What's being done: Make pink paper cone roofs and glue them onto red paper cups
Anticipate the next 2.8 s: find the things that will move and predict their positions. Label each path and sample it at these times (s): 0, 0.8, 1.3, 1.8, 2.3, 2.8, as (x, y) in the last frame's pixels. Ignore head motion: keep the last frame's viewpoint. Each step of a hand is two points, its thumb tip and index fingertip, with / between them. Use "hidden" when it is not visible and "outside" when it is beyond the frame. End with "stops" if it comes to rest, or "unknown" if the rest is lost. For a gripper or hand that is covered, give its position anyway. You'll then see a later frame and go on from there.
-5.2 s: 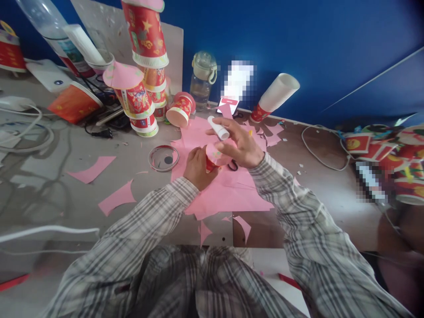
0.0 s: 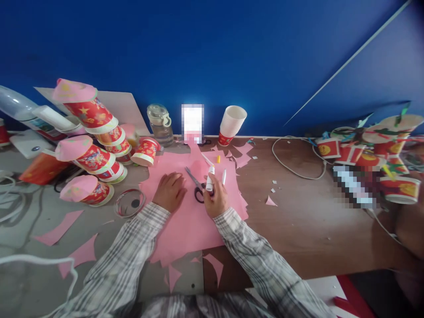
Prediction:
white glue stick: (210, 180) (208, 178) (191, 189) stops
right hand: (206, 189)/(207, 173) (207, 192)/(202, 186) (195, 199)/(200, 187) unknown

